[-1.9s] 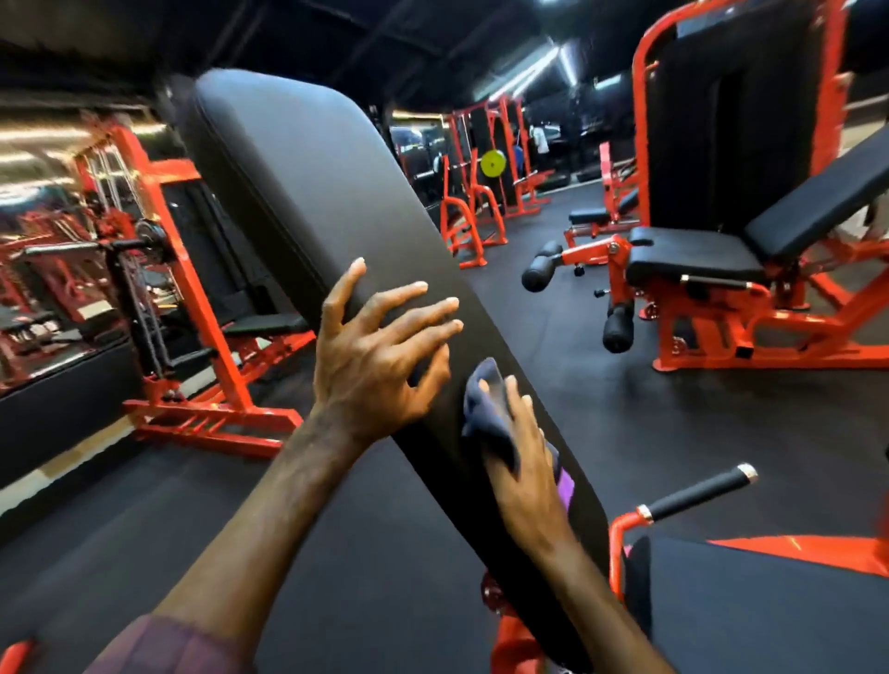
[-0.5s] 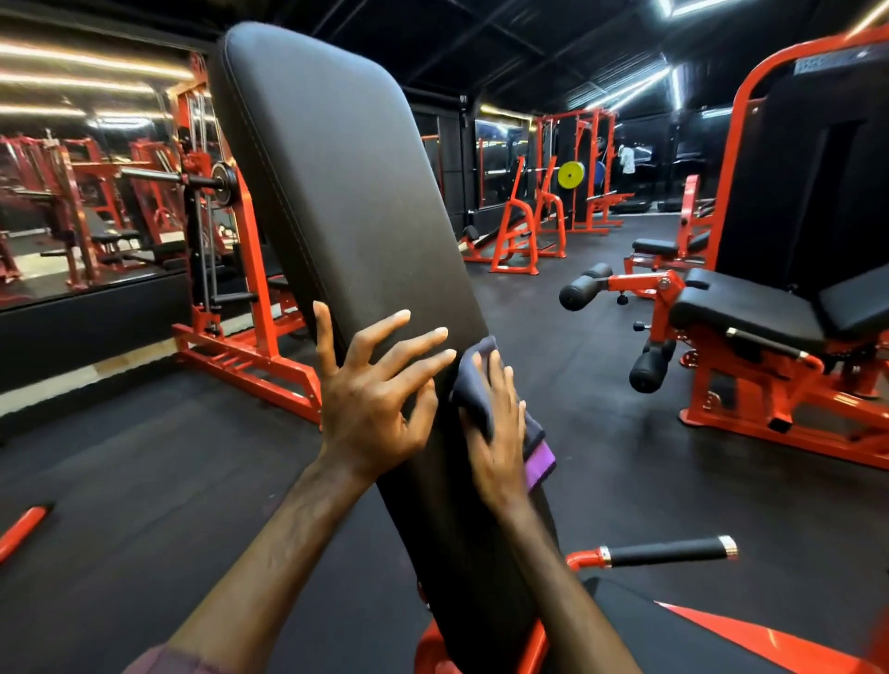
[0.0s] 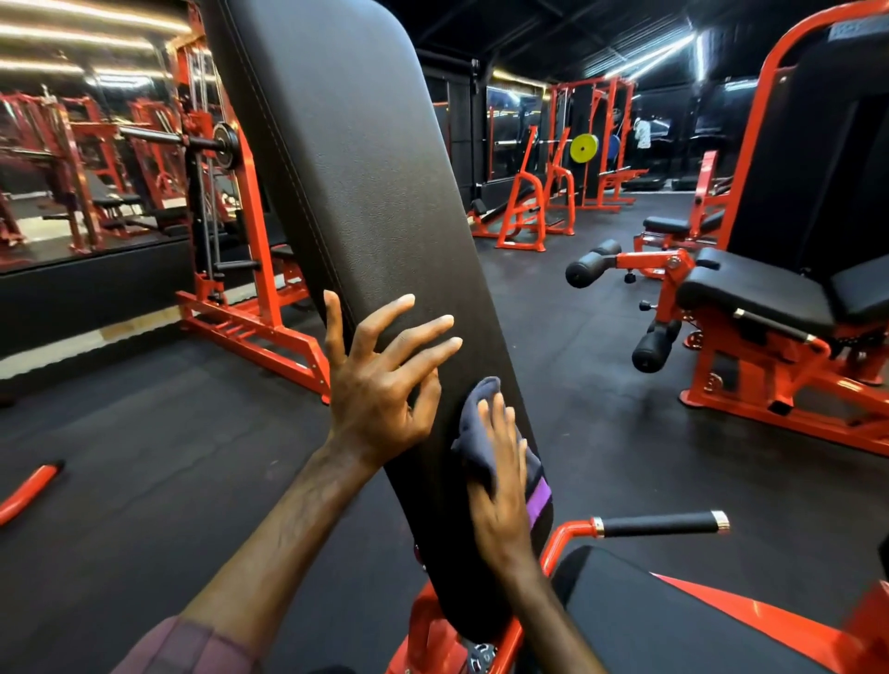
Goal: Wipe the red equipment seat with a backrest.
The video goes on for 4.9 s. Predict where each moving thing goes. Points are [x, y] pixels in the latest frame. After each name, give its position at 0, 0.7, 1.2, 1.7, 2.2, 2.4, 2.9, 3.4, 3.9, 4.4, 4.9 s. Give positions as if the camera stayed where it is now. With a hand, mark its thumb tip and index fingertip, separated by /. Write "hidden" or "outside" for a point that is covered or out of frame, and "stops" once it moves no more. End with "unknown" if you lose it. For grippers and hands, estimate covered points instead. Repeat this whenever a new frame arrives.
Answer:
dark blue and purple cloth: [489, 445] [465, 500] [482, 521] [499, 475] [508, 463] [516, 470] [526, 441] [529, 439] [536, 464] [531, 540] [520, 529]
left hand: [430, 361]/[456, 336] [437, 374]/[462, 348] [447, 411]/[473, 387] stops
right hand: [469, 464]/[491, 402] [432, 529]/[454, 458] [459, 531]/[489, 465] [469, 478]/[500, 420] [478, 471]/[507, 415] [502, 482]/[527, 431] [513, 439]/[535, 404] [514, 436]/[535, 402] [519, 486]/[542, 451] [514, 553]/[537, 514] [502, 544]/[534, 497]

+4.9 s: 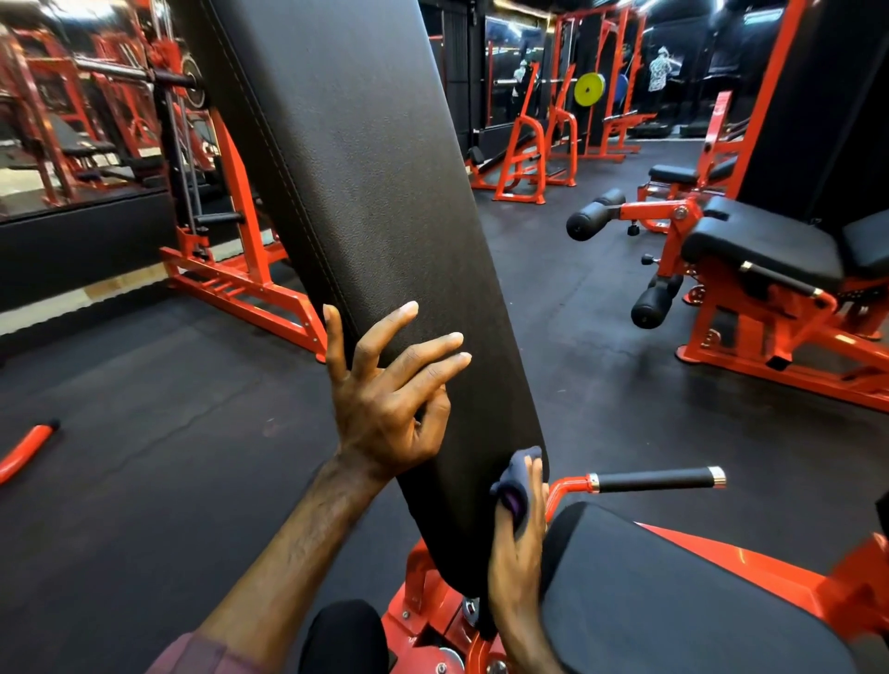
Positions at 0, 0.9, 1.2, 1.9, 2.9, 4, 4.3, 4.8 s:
dark blue and purple cloth: [515, 489] [473, 316] outside outside outside [315, 157] [332, 216] [343, 229]
left hand: [437, 373]/[464, 349] [397, 294]/[397, 220] outside outside outside outside outside [224, 30]/outside
right hand: [497, 504]/[531, 457] [462, 335]/[489, 275] outside outside outside [304, 273]/[257, 243] [324, 311]/[275, 282] [326, 298]/[278, 265]

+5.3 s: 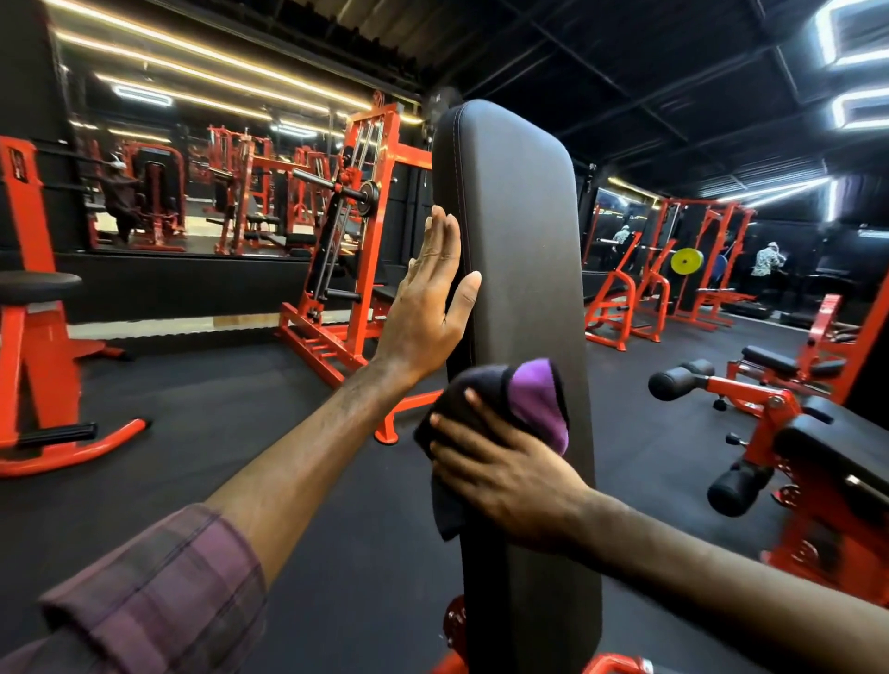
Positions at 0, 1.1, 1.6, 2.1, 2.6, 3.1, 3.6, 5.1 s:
dark blue and purple cloth: [495, 424] [499, 546] [505, 543] [507, 621] [515, 641] outside outside [608, 624]
left hand: [471, 276]/[447, 220] [477, 377]/[453, 320] [476, 406]/[457, 353] [482, 463]/[464, 406] [484, 499]/[464, 439] [493, 528]/[473, 459] [491, 528]/[474, 460] [515, 515]/[482, 456]
right hand: [465, 475]/[439, 448] [485, 593]/[458, 561] [486, 580]/[460, 541] outside/[462, 652] outside/[468, 665] outside outside/[579, 670] [612, 563]/[594, 588]

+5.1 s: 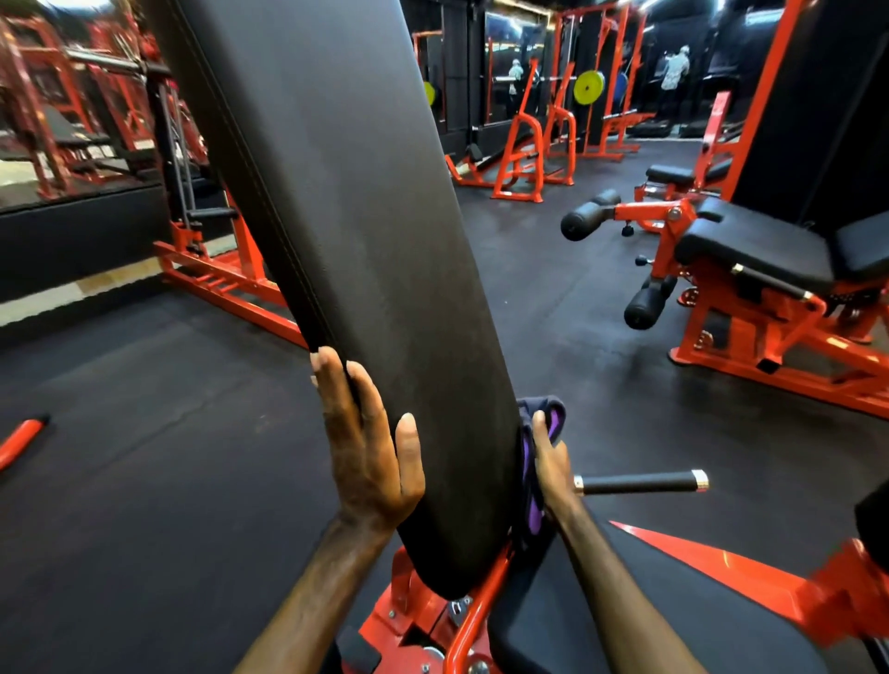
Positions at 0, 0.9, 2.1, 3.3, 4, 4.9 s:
dark blue and purple cloth: [536, 461] [519, 398] [481, 273] [452, 162] [429, 85] outside
left hand: [404, 408]/[347, 358] [368, 327]/[285, 267] outside outside outside outside
right hand: [531, 410]/[521, 435] [509, 336]/[501, 360] [463, 193]/[450, 214] [422, 36]/[417, 92] outside/[382, 12] outside

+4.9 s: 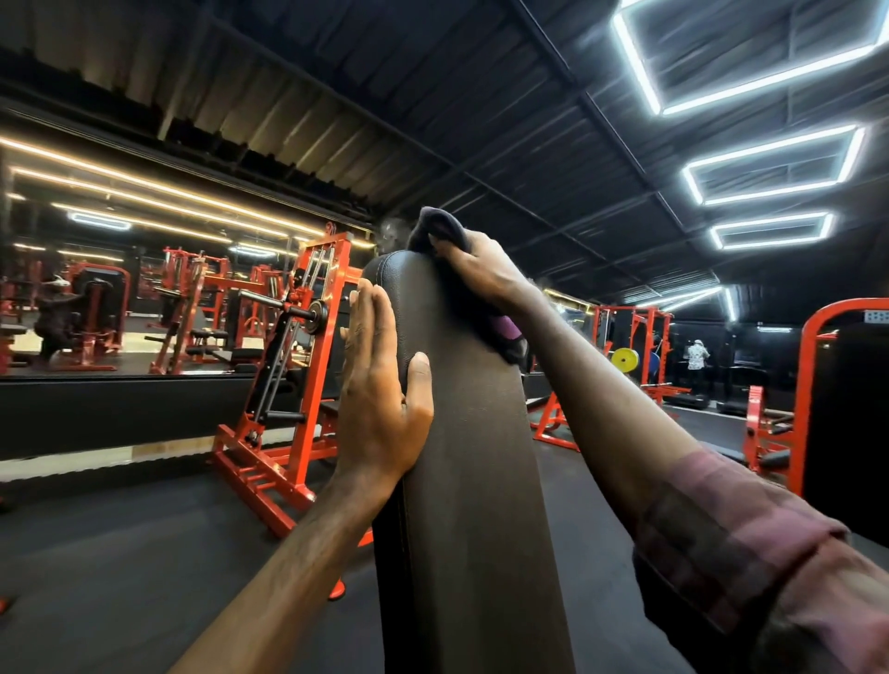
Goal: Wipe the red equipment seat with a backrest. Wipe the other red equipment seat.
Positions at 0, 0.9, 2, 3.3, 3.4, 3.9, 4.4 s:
dark blue and purple cloth: [469, 281] [419, 267] [379, 241] [217, 344] [222, 348] [200, 336] [191, 329]
left hand: [417, 354]/[372, 289] [419, 359]/[365, 296] [222, 322]/[241, 310] [197, 351]/[202, 349] [203, 350]/[207, 353] [200, 330]/[197, 333] [199, 325]/[195, 331]
right hand: [438, 239]/[432, 255] [373, 246]/[363, 235] [299, 283]/[303, 267] [214, 317]/[215, 333] [217, 317]/[222, 331] [221, 327]/[225, 329] [205, 318]/[211, 324]

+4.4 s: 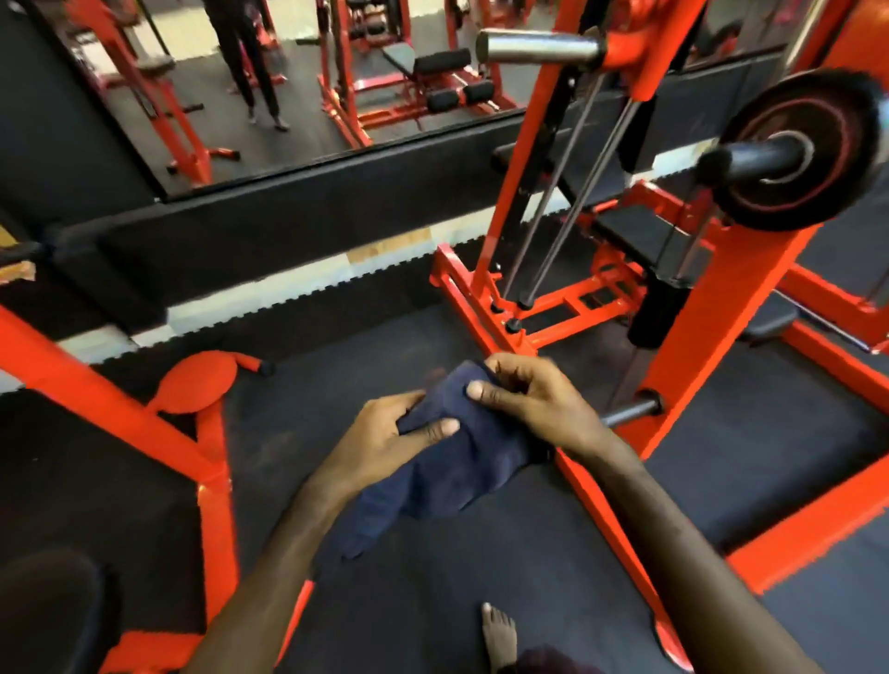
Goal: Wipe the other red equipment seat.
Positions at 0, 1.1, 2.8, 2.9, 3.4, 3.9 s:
dark blue and purple cloth: [438, 459] [360, 207] [374, 44] [381, 51] [452, 43] [508, 85]
left hand: [455, 420]/[444, 417] [305, 200]/[310, 204] [383, 25]/[383, 18] [390, 29]/[392, 27] [456, 24]/[461, 21] [517, 70]/[520, 75]
right hand: [467, 386]/[491, 397] [392, 155]/[408, 173] [386, 28]/[396, 25] [395, 32]/[402, 39] [456, 52]/[463, 46] [508, 84]/[514, 92]

